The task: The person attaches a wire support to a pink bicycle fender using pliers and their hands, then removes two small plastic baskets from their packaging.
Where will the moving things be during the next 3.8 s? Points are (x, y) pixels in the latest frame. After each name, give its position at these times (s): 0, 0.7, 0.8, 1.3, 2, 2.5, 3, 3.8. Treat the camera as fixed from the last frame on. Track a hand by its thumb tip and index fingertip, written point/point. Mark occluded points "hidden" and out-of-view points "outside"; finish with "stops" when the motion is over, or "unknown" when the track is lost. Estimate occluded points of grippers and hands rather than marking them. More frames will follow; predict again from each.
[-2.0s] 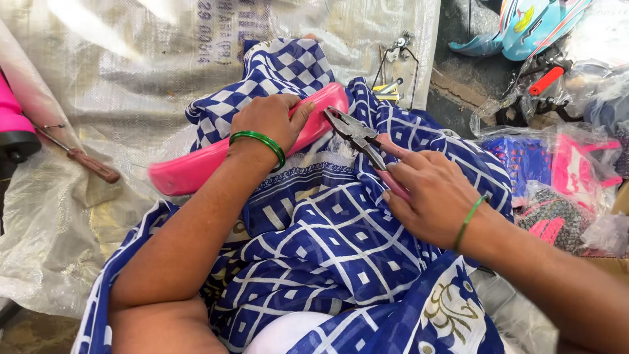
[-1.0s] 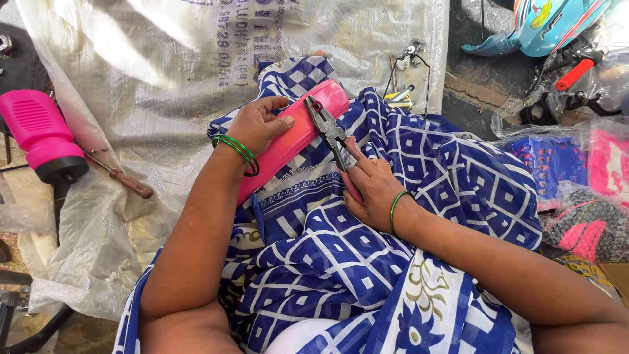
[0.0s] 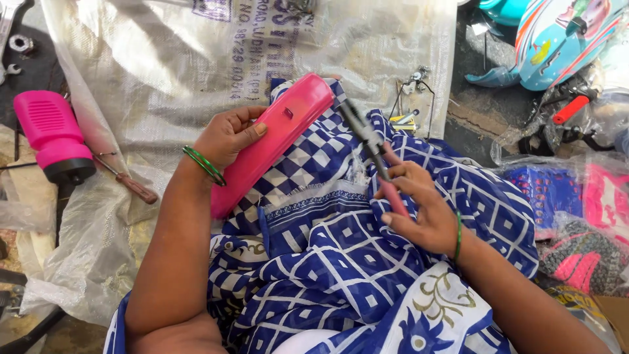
pink bicycle fender: (270, 141) (319, 88) (327, 80) (370, 32) (365, 49) (397, 63) (440, 34) (440, 34)
pliers with pink handles: (370, 146) (223, 55) stops
small white and red reflector: hidden hidden hidden hidden (398, 88) (411, 90) (418, 101) (416, 86)
right hand: (385, 221)/(378, 198) (259, 105)/(252, 83) (278, 111)/(266, 90) (397, 116)/(392, 99) (406, 95)/(407, 90) (413, 92)/(418, 91) (422, 106)/(424, 104) (419, 97)/(425, 86)

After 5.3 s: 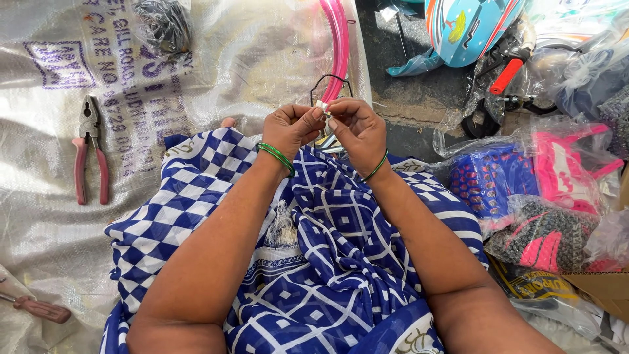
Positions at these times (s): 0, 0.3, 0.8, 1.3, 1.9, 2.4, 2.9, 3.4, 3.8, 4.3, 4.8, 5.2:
pink bicycle fender: (340, 41) (340, 41) (340, 41) (340, 41) (340, 41) (336, 53) (310, 64) (281, 22) (311, 44) (302, 52) (293, 56) (291, 64)
small white and red reflector: (322, 107) (322, 108) (322, 109) (324, 108) (323, 113) (357, 95) (352, 94) (345, 95) (360, 94) (361, 101) (352, 116) (382, 79)
left hand: (317, 109)/(317, 113) (319, 111)/(318, 115) (320, 113)/(317, 117) (323, 115)/(318, 116) (326, 132)/(316, 93) (286, 127)/(286, 122) (254, 104)/(256, 95) (227, 85)/(230, 76) (294, 126)/(293, 108) (304, 137)/(300, 103) (311, 144)/(306, 104) (303, 138)/(297, 96)
right hand: (335, 122)/(335, 110) (330, 119)/(329, 114) (327, 121)/(329, 114) (337, 111)/(328, 117) (332, 116)/(327, 113) (364, 97)/(362, 96) (359, 99)/(356, 96) (352, 101)/(347, 92) (369, 99)/(362, 90) (360, 105)/(362, 94) (359, 112)/(363, 107) (382, 92)/(384, 84)

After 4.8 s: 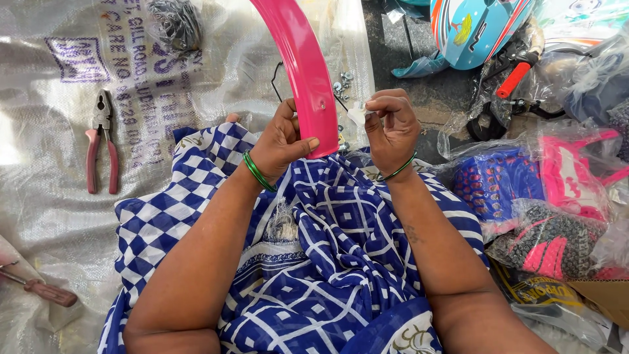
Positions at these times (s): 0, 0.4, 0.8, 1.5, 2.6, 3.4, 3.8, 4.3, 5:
pink bicycle fender: (301, 54) (299, 61) (216, 61) (234, 72) (278, 85) (313, 28) (309, 68) (314, 58) (314, 58)
small white and red reflector: (358, 115) (390, 79) (425, 67) (276, 212) (276, 195) (360, 107) (336, 90) (309, 106) (281, 116)
left hand: (316, 143)/(313, 103) (309, 136)/(303, 94) (231, 92)/(206, 45) (240, 101)/(229, 49) (271, 140)/(277, 103) (273, 121)/(270, 98) (258, 96)/(253, 73) (17, 317)/outside (12, 321)/(20, 327)
right hand: (365, 112)/(370, 106) (390, 92)/(391, 84) (427, 81)/(425, 75) (292, 216)/(286, 204) (287, 197)/(288, 188) (367, 108)/(368, 105) (351, 102)/(349, 104) (319, 112)/(317, 117) (295, 120)/(291, 122)

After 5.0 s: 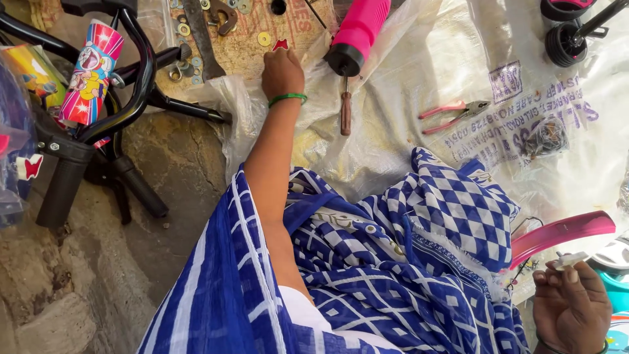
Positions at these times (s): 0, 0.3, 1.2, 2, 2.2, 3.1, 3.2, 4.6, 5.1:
small white and red reflector: (570, 261) (566, 269) (536, 271) (558, 271) (573, 287) (531, 293) (530, 298) (532, 303) (537, 301)
small white and red reflector: (281, 45) (265, 39) (438, 100) (486, 185) (516, 221) (521, 274) (518, 276) (520, 281) (526, 279)
left hand: (296, 53)/(285, 57) (274, 47)/(270, 37) (433, 107)/(435, 104) (480, 196)/(495, 188) (524, 238)/(527, 228) (540, 291)/(520, 296) (537, 293)/(517, 297) (534, 300)/(514, 302) (542, 296)/(519, 299)
right hand: (572, 274)/(567, 270) (574, 282)/(574, 277) (543, 283)/(546, 271) (564, 279)/(576, 277) (579, 293)/(591, 295) (550, 320)/(557, 313) (551, 315)/(557, 312) (549, 312)/(546, 312) (549, 314)/(552, 309)

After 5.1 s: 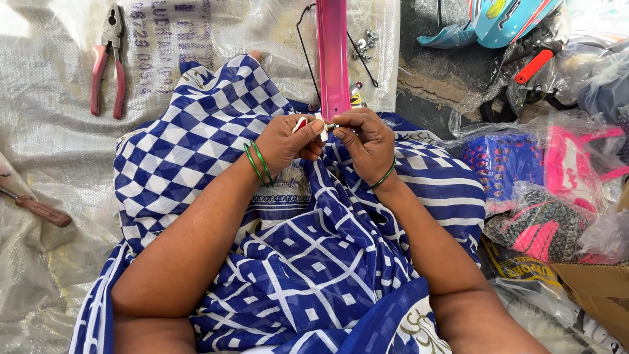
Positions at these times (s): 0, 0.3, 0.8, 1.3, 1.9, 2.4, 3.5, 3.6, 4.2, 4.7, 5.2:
small white and red reflector: (300, 125) (301, 126) (301, 126) (303, 128) (300, 129) (301, 126) outside outside (336, 101) (356, 102) (356, 109)
right hand: (335, 130)/(334, 120) (332, 134)/(332, 122) (331, 134)/(334, 127) (333, 137)/(334, 127) (343, 122)/(336, 124) (334, 134)/(334, 125) (364, 94)/(360, 91) (361, 95)/(358, 91) (335, 121)/(344, 101) (372, 107)/(356, 106) (364, 110)/(365, 105)

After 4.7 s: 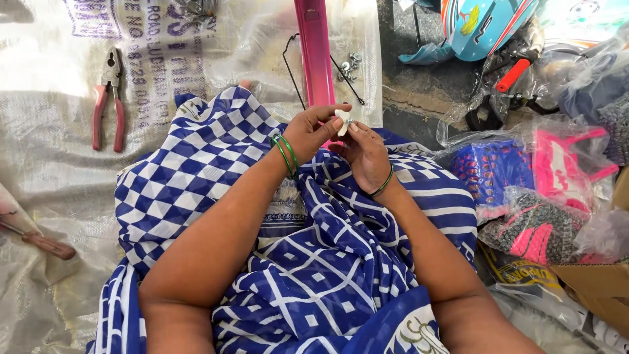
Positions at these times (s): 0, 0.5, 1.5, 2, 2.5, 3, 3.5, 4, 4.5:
small white and red reflector: (341, 122) (341, 128) (338, 129) (338, 130) (337, 131) (335, 131) (333, 131) (331, 130) (327, 123)
left hand: (340, 122)/(349, 109) (340, 125)/(346, 123) (337, 128)/(338, 123) (338, 129)/(336, 119) (338, 132)/(336, 119) (336, 131)/(333, 119) (333, 130)/(330, 118) (330, 129)/(328, 119) (327, 118)/(326, 119)
right hand: (356, 126)/(341, 126) (348, 129)/(349, 125) (355, 125)/(348, 122) (348, 123)/(339, 127) (349, 123)/(339, 130) (345, 124)/(338, 129) (342, 129)/(338, 127) (342, 128)/(337, 127) (344, 134)/(341, 119)

